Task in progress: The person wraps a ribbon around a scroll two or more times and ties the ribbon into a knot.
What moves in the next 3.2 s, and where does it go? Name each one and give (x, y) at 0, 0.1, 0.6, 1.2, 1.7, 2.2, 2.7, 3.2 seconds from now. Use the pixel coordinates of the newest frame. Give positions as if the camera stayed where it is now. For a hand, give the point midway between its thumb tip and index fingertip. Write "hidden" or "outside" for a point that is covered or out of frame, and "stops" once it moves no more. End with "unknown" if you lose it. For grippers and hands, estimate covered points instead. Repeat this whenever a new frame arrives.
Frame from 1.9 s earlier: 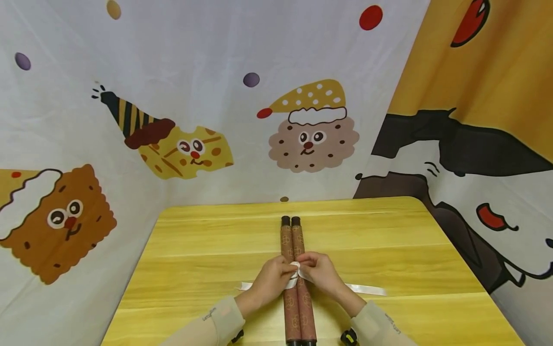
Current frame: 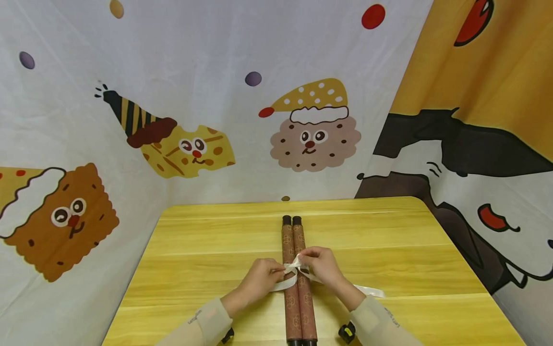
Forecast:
left hand: (287, 274) (287, 275) (282, 272) (278, 270) (268, 267) (260, 264) stops
right hand: (301, 258) (302, 257) (312, 250) (319, 250) (325, 249) (327, 253) (333, 258) (335, 260)

